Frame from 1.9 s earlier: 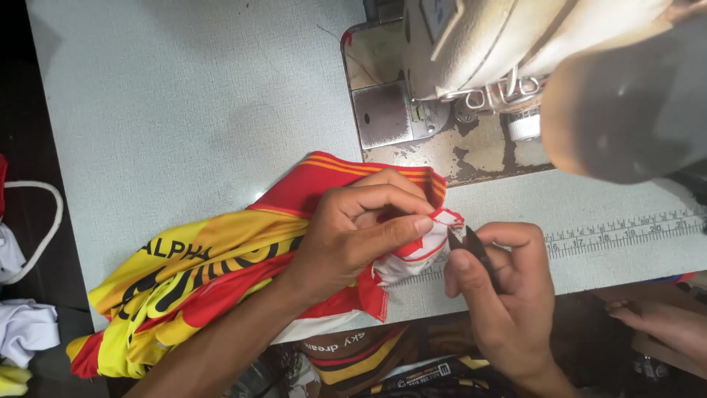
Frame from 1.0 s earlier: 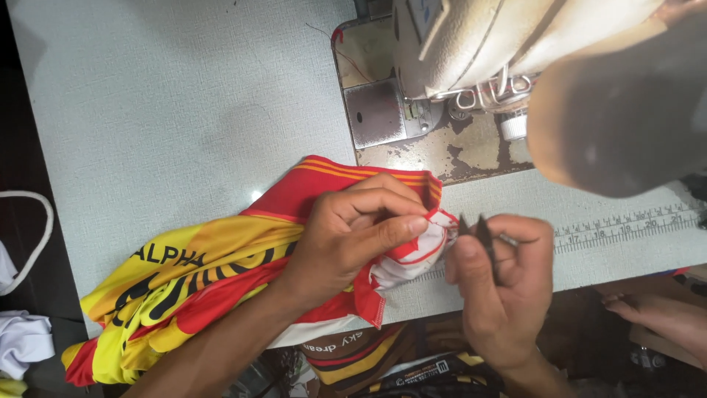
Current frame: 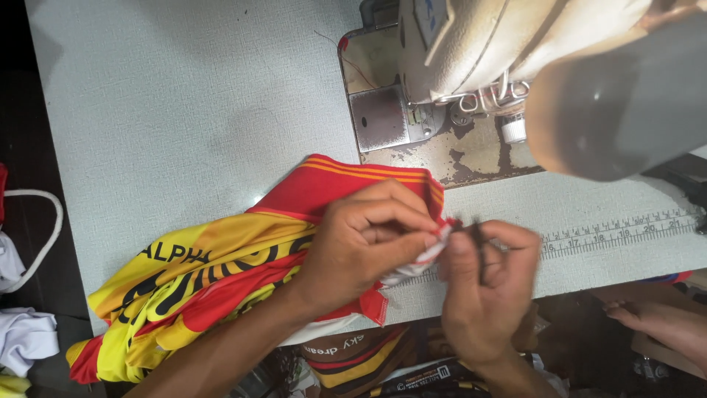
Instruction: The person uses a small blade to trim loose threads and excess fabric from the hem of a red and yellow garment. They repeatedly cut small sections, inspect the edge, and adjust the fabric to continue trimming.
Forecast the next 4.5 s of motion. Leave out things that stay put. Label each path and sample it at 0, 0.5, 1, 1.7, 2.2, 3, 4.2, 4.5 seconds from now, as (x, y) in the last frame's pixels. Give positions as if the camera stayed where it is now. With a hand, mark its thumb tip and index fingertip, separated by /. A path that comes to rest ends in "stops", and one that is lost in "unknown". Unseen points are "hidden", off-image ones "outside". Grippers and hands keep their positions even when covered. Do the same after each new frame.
black thread snips: (477, 245) (463, 262) (469, 255) (497, 234) (461, 256) stops
left hand: (434, 244)/(439, 231) (422, 229)/(429, 230) (421, 226)/(431, 229) (416, 221)/(424, 223) (425, 235)/(423, 226) (421, 234)/(418, 229) stops
right hand: (457, 241)/(477, 233) (446, 263)/(459, 255) (436, 259)/(474, 229) (466, 237)/(479, 203) (443, 259)/(454, 247) (438, 254)/(450, 247) stops

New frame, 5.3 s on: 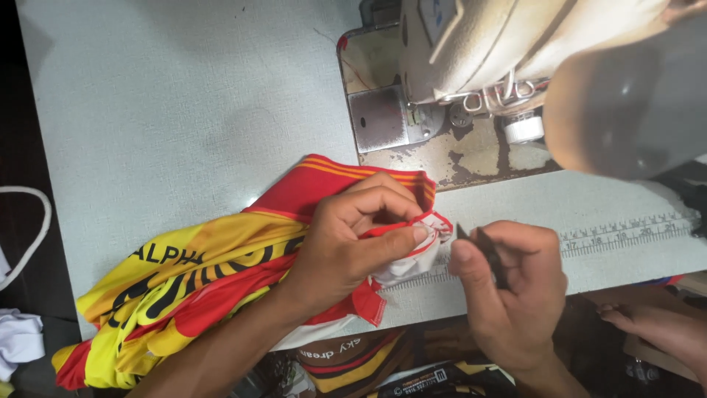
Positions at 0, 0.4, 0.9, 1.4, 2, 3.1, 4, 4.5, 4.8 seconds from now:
black thread snips: (488, 253) (461, 253) (464, 249) (462, 254) (506, 237) (523, 221) stops
left hand: (424, 234)/(420, 226) (424, 235)/(419, 227) (424, 234)/(419, 226) (421, 230)/(417, 224) (419, 229)/(415, 221) (422, 232)/(426, 226) (412, 222)/(410, 208) (425, 237)/(428, 233) (422, 248)/(424, 242)
right hand: (461, 249)/(486, 242) (438, 252)/(454, 246) (442, 249)/(453, 245) (440, 253)/(453, 247) (482, 235)/(510, 229) (452, 222)/(441, 221) (446, 235)/(457, 213) (448, 229)/(444, 236) (453, 261)/(446, 250)

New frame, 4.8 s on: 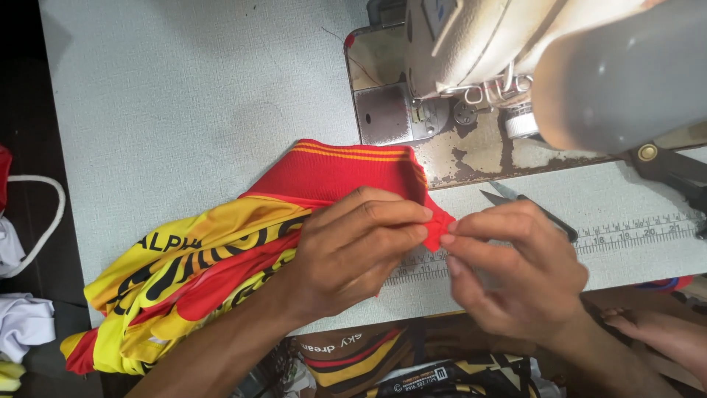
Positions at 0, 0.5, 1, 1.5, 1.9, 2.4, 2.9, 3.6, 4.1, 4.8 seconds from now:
red and yellow jersey: (267, 245) (265, 249) (261, 249) (262, 249) (258, 252) (261, 252) (240, 252) (249, 248) stops
left hand: (423, 238)/(424, 232) (433, 243)/(426, 245) (442, 259)/(408, 279) (438, 257)/(436, 257) (436, 261)/(436, 257) (430, 271)/(427, 281) (403, 236)/(398, 234) (404, 233)/(403, 232) (404, 229)/(401, 229) (412, 233)/(408, 231)
right hand: (453, 252)/(446, 241) (453, 256)/(451, 248) (463, 256)/(468, 265) (456, 287)/(470, 248) (459, 276)/(463, 272) (475, 291)/(468, 283) (431, 257)/(451, 249) (414, 238)/(415, 229) (415, 230)/(414, 226) (414, 228)/(418, 226)

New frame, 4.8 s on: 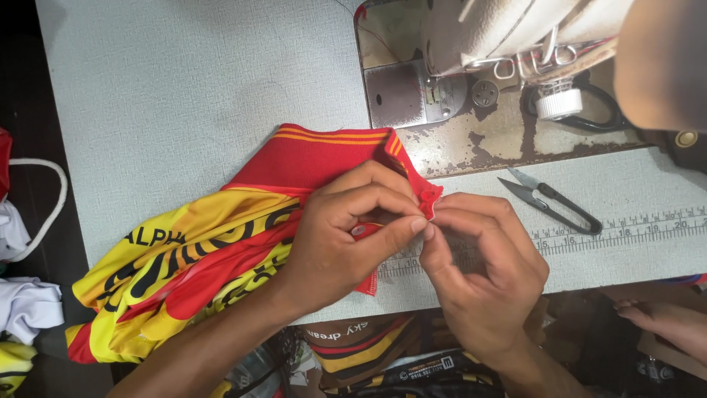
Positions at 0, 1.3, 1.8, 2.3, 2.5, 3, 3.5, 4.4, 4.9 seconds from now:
black thread snips: (553, 203) (553, 203) (553, 203) (553, 203) (553, 203) (553, 203) (553, 203) (525, 185) (492, 275)
left hand: (425, 223)/(421, 222) (413, 217)/(409, 215) (415, 219)/(411, 210) (416, 226)/(417, 217) (417, 222)/(418, 212) (423, 227)/(425, 221) (409, 221)/(420, 216) (411, 223)/(415, 212) (417, 229)/(420, 215)
right hand: (428, 218)/(431, 216) (437, 217)/(432, 216) (430, 213)/(440, 190) (432, 211)/(435, 209) (439, 220)/(436, 208) (446, 210)/(448, 210) (448, 220)/(458, 208) (535, 182)/(539, 181) (469, 273)/(427, 233)

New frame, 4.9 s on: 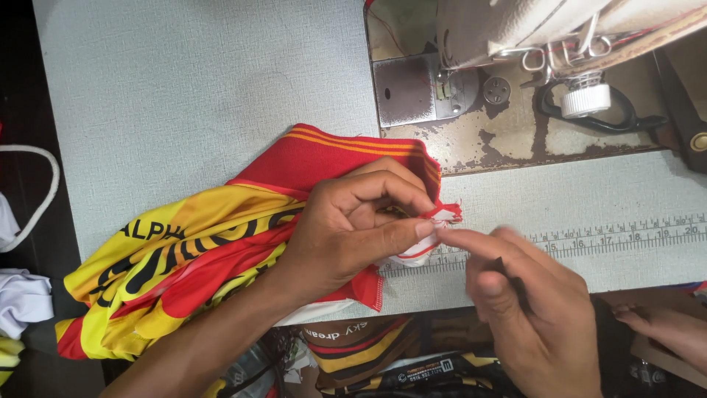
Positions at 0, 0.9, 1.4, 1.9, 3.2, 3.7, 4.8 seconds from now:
black thread snips: (508, 279) (467, 250) (468, 246) (471, 254) (490, 254) (464, 244) (456, 240)
left hand: (429, 229)/(432, 215) (426, 227)/(420, 230) (429, 227)/(425, 229) (426, 223)/(422, 223) (420, 218)/(422, 219) (420, 218)/(423, 222) (413, 212)/(416, 216)
right hand: (485, 276)/(438, 234) (448, 254)/(446, 251) (448, 247)/(447, 251) (451, 254)/(451, 253) (471, 258)/(472, 250) (442, 243)/(442, 245) (435, 239)/(439, 244)

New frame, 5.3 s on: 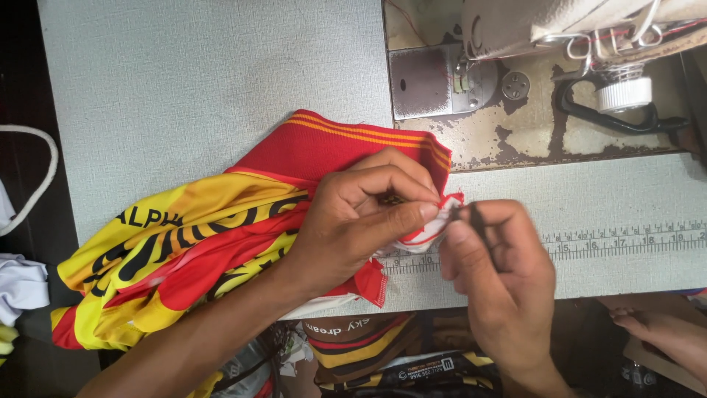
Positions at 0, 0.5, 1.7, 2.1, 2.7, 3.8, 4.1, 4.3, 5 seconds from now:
black thread snips: (479, 230) (488, 231) (473, 235) (502, 225) (497, 229) (490, 229) (493, 236) (503, 239) (515, 271)
left hand: (434, 212)/(433, 214) (448, 238)/(441, 204) (432, 209)/(434, 208) (428, 206)/(430, 202) (436, 215)/(434, 204) (427, 203)/(435, 195) (439, 216)/(449, 213) (449, 235)/(459, 226) (440, 258)/(443, 272)
right hand: (457, 229)/(457, 233) (466, 232)/(469, 227) (449, 234)/(448, 234) (480, 226)/(488, 225) (477, 230)/(481, 225) (471, 233)/(468, 209) (452, 239)/(467, 205) (457, 237)/(480, 223) (464, 278)/(480, 235)

